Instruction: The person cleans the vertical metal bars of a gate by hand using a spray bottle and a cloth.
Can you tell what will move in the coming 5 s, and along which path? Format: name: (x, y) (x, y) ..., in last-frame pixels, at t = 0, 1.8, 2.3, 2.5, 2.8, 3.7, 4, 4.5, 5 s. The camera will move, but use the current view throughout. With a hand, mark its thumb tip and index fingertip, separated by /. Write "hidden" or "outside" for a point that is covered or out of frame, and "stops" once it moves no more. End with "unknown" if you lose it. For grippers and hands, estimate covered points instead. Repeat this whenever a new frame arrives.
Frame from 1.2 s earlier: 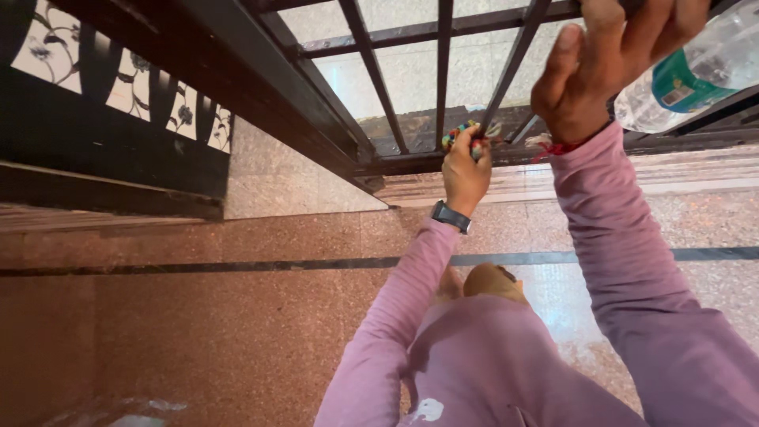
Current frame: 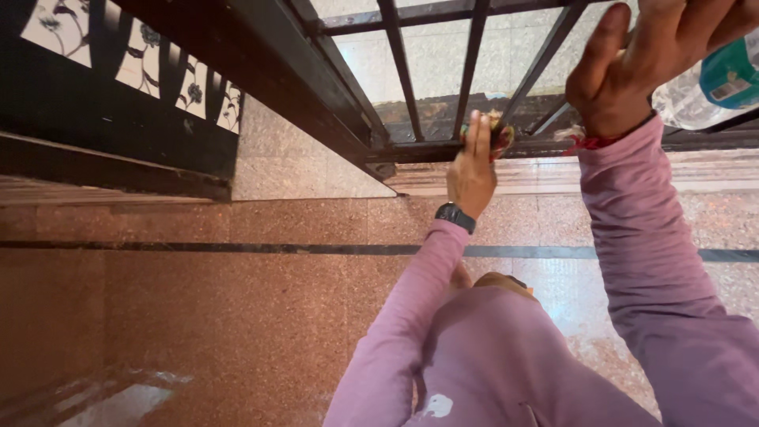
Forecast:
multicolored cloth rag: (492, 135) (502, 125) (520, 124) (538, 106) (524, 85) (499, 58) (474, 75) (473, 143) (470, 151)
left hand: (486, 150)/(480, 115) (521, 140)/(513, 116) (523, 138)/(525, 116) (530, 116)/(530, 93) (524, 97)/(522, 71) (400, 51)/(387, 33) (401, 32)/(413, 48) (421, 37)/(431, 52) (483, 37)/(494, 44)

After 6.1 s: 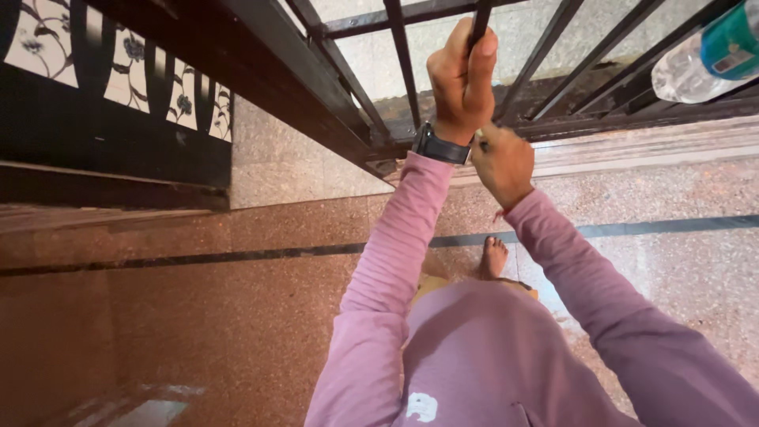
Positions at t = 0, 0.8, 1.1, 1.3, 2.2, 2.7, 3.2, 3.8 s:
multicolored cloth rag: (484, 142) (532, 134) (520, 141) (513, 146) (401, 152) (376, 153) (377, 145) (368, 140)
left hand: (485, 38)/(490, 46) (475, 33)/(482, 34) (485, 31)/(490, 38) (485, 34)/(489, 40) (504, 29)/(498, 2) (504, 34)/(504, 29) (496, 36)/(495, 23) (497, 34)/(499, 27)
right hand: (473, 135)/(478, 133) (530, 119)/(546, 113) (437, 154)/(442, 143) (522, 134)/(522, 128) (399, 154)/(401, 135) (382, 166)/(385, 131) (368, 166)/(372, 127) (373, 156)/(374, 122)

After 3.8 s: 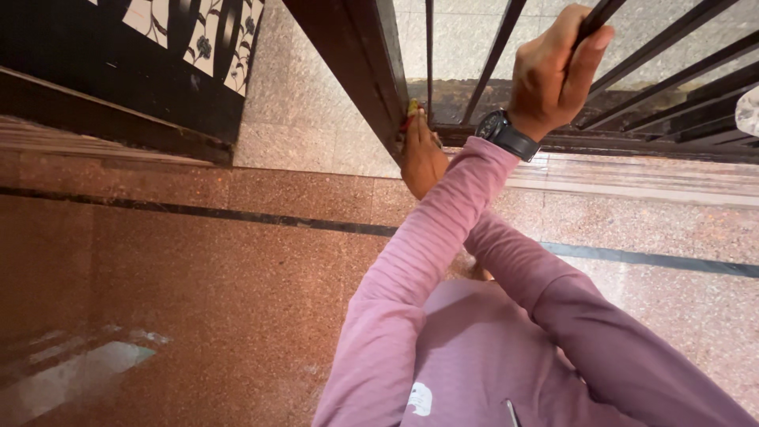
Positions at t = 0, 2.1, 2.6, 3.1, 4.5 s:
multicolored cloth rag: (409, 125) hidden (756, 24) outside (699, 26)
left hand: (601, 40)/(598, 34) (547, 21)/(546, 34) (551, 18)/(547, 31) (540, 13)/(536, 27) (549, 25)/(544, 39)

